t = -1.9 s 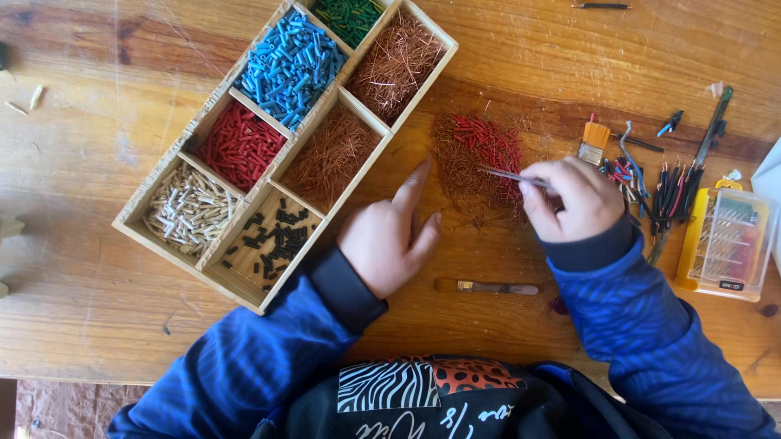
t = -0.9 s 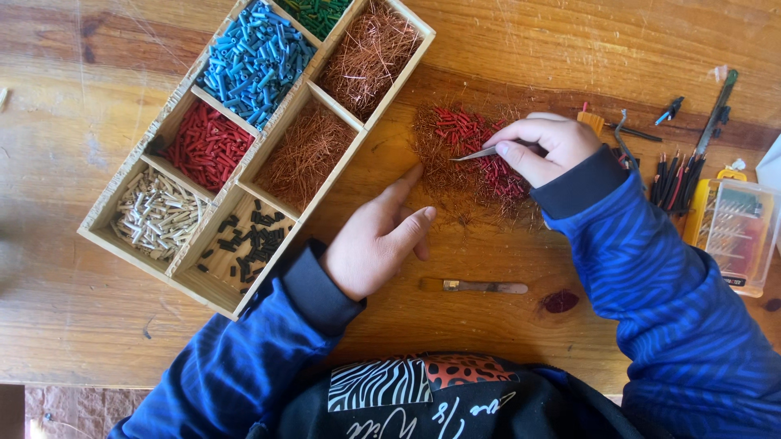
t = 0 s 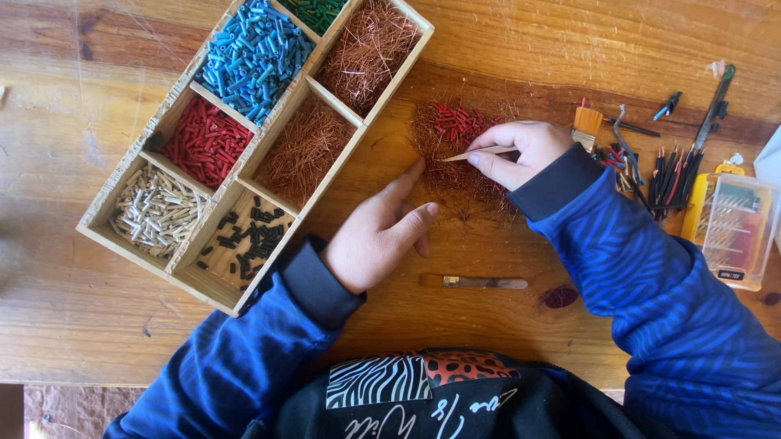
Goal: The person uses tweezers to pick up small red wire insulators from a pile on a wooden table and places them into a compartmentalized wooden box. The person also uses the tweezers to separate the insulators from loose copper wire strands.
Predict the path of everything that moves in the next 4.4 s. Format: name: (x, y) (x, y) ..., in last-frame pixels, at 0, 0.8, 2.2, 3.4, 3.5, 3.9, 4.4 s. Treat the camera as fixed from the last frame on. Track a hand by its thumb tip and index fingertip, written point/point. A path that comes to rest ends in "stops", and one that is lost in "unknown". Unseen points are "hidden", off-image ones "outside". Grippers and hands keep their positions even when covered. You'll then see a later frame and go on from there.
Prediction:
metal tweezers: (483, 151) (519, 140) (368, 104) (523, 205) (519, 214) (496, 209) (480, 191)
large clump of copper strands: (441, 162) (477, 133) (312, 112) hidden hidden hidden hidden
left hand: (436, 211)/(430, 167) (429, 215)/(430, 152) (441, 256)/(438, 242) (408, 223)/(423, 184) (414, 223)/(424, 181) (418, 223)/(420, 165) (419, 224)/(428, 168)
right hand: (471, 149)/(467, 147) (512, 133)/(510, 138) (364, 99)/(361, 97) (524, 208)/(522, 204) (520, 212)/(517, 205) (506, 212)/(502, 212) (487, 194)/(486, 197)

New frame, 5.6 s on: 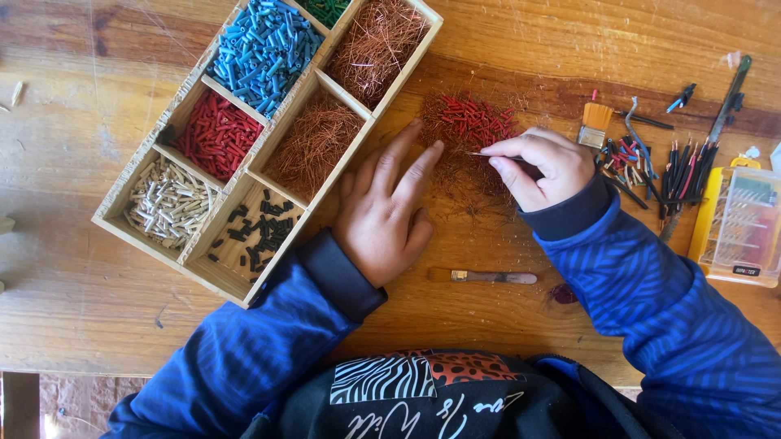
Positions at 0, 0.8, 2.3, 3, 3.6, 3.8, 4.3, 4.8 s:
metal tweezers: (500, 155) (452, 119) (483, 184) (476, 174) (473, 171) (483, 166) (511, 155) (359, 130)
small tuft of copper strands: (461, 152) (404, 112) hidden hidden hidden hidden hidden hidden
small tuft of copper strands: hidden hidden hidden hidden hidden (446, 150) (467, 144) hidden
left hand: (420, 219)/(441, 143) (422, 225)/(431, 163) (425, 210)/(428, 139) (425, 210)/(434, 144) (423, 210)/(435, 146) (423, 212)/(436, 139) (428, 213)/(434, 142) (426, 218)/(424, 172)
right hand: (495, 155)/(487, 154) (447, 117)/(437, 113) (479, 189)/(482, 174) (474, 177)/(480, 170) (471, 170)/(469, 167) (483, 164)/(475, 163) (516, 154)/(507, 154) (361, 137)/(357, 118)

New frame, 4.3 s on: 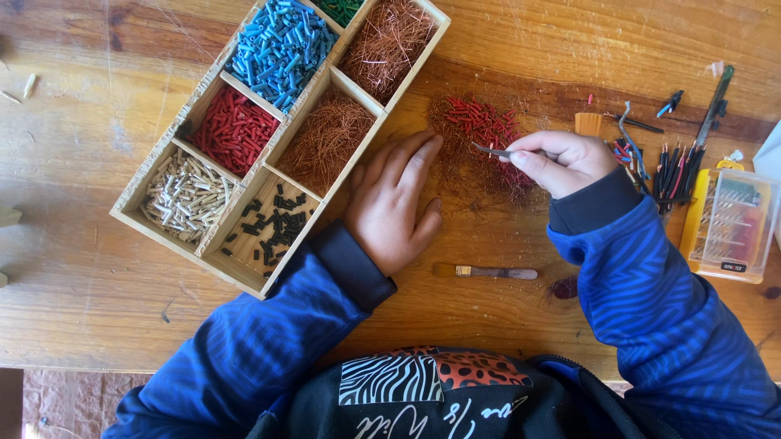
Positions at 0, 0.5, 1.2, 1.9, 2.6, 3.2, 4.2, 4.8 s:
metal tweezers: (512, 155) (373, 126) (495, 181) (480, 173) (509, 160) (420, 142) (580, 129) (572, 138)
small tuft of copper strands: hidden hidden hidden (450, 156) (473, 147) hidden hidden hidden
left hand: (434, 208)/(442, 140) (433, 214)/(431, 169) (432, 208)/(435, 147) (432, 212)/(439, 150) (430, 211)/(439, 144) (431, 212)/(435, 160) (451, 192)/(447, 192) (445, 184)/(451, 184)
right hand: (518, 154)/(509, 154) (375, 133)/(371, 114) (501, 183)/(489, 184) (480, 171)/(471, 168) (515, 165)/(504, 159) (430, 142)/(418, 133) (578, 126)/(579, 124) (572, 138)/(569, 133)

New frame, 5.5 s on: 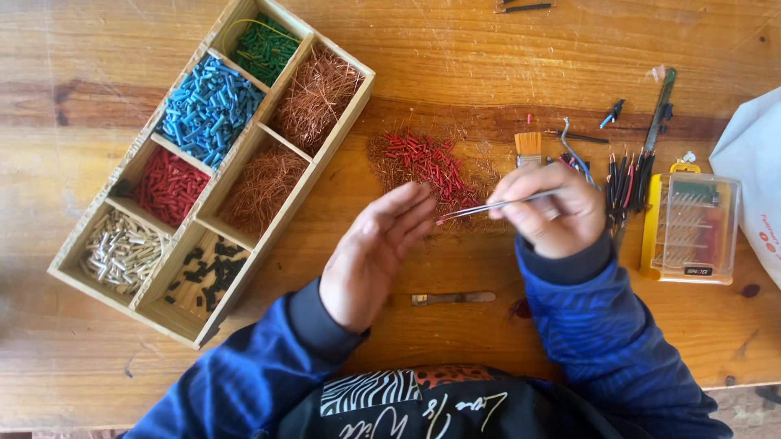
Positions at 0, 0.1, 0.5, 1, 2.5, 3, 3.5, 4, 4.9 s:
metal tweezers: (498, 204) (488, 216) (516, 166) (527, 176) (519, 169) (502, 160) (509, 163) (504, 161) (504, 159)
handful of red wire insulators: (439, 222) (401, 238) (396, 240) (389, 242) (394, 241) (395, 243) stops
left hand: (378, 226)/(419, 189) (369, 204)/(422, 175) (383, 230)/(400, 188) (381, 225)/(422, 200) (385, 221)/(423, 202) (386, 224)/(426, 209) stops
right hand: (502, 207)/(507, 200) (473, 224)/(478, 210) (507, 164)/(507, 160) (530, 182)/(531, 175) (520, 166)/(520, 162) (503, 160)/(504, 156) stops

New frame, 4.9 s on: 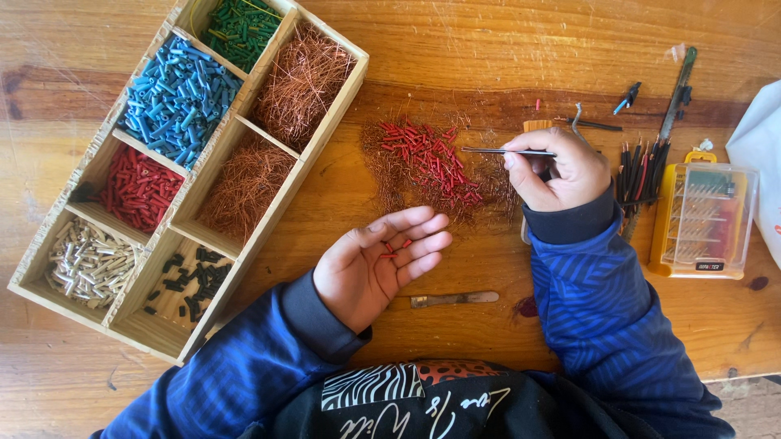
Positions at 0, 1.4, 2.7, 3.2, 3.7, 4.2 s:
metal tweezers: (510, 151) (529, 161) (490, 231) (491, 231) (499, 239) (513, 166)
handful of red wire insulators: (394, 249) (392, 239) (361, 238) (364, 241) (370, 243) (375, 249)
left hand: (385, 229)/(429, 212) (380, 221)/(427, 195) (347, 218)/(388, 196) (353, 219)/(395, 199) (361, 224)/(402, 208) (366, 226)/(406, 213)
right hand: (510, 151)/(509, 148) (542, 163)/(543, 154) (476, 228)/(475, 228) (478, 226)/(476, 229) (503, 238)/(510, 236) (515, 162)/(519, 161)

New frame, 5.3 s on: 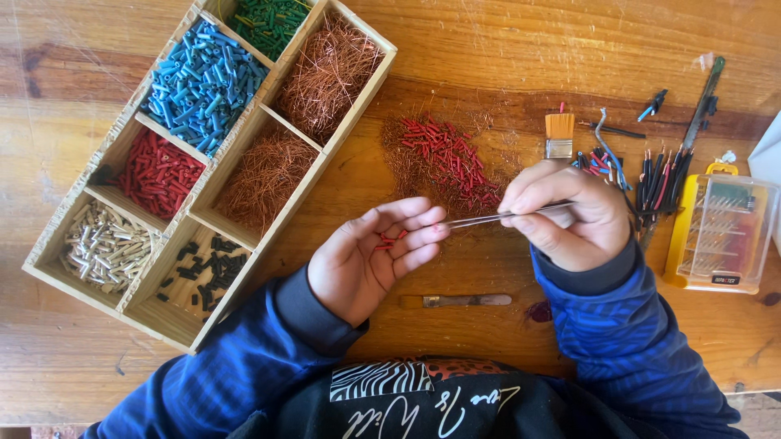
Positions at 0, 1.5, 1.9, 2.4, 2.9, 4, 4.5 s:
metal tweezers: (506, 216) (487, 208) (516, 160) (505, 143) (497, 149) (504, 205) (511, 130)
handful of red wire insulators: (389, 240) (384, 233) (370, 244) (372, 240) (371, 233) (370, 247) (373, 244)
left hand: (378, 215)/(427, 204) (374, 212)/(417, 189) (375, 211)/(401, 188) (364, 243)/(398, 197) (384, 249)/(414, 189) (343, 193)/(412, 174) (359, 205)/(412, 181)
right hand: (513, 216)/(518, 208) (492, 209)/(497, 202) (524, 167)/(539, 160) (503, 144)/(498, 130) (493, 148)/(490, 134) (506, 211)/(495, 201) (519, 130)/(515, 125)

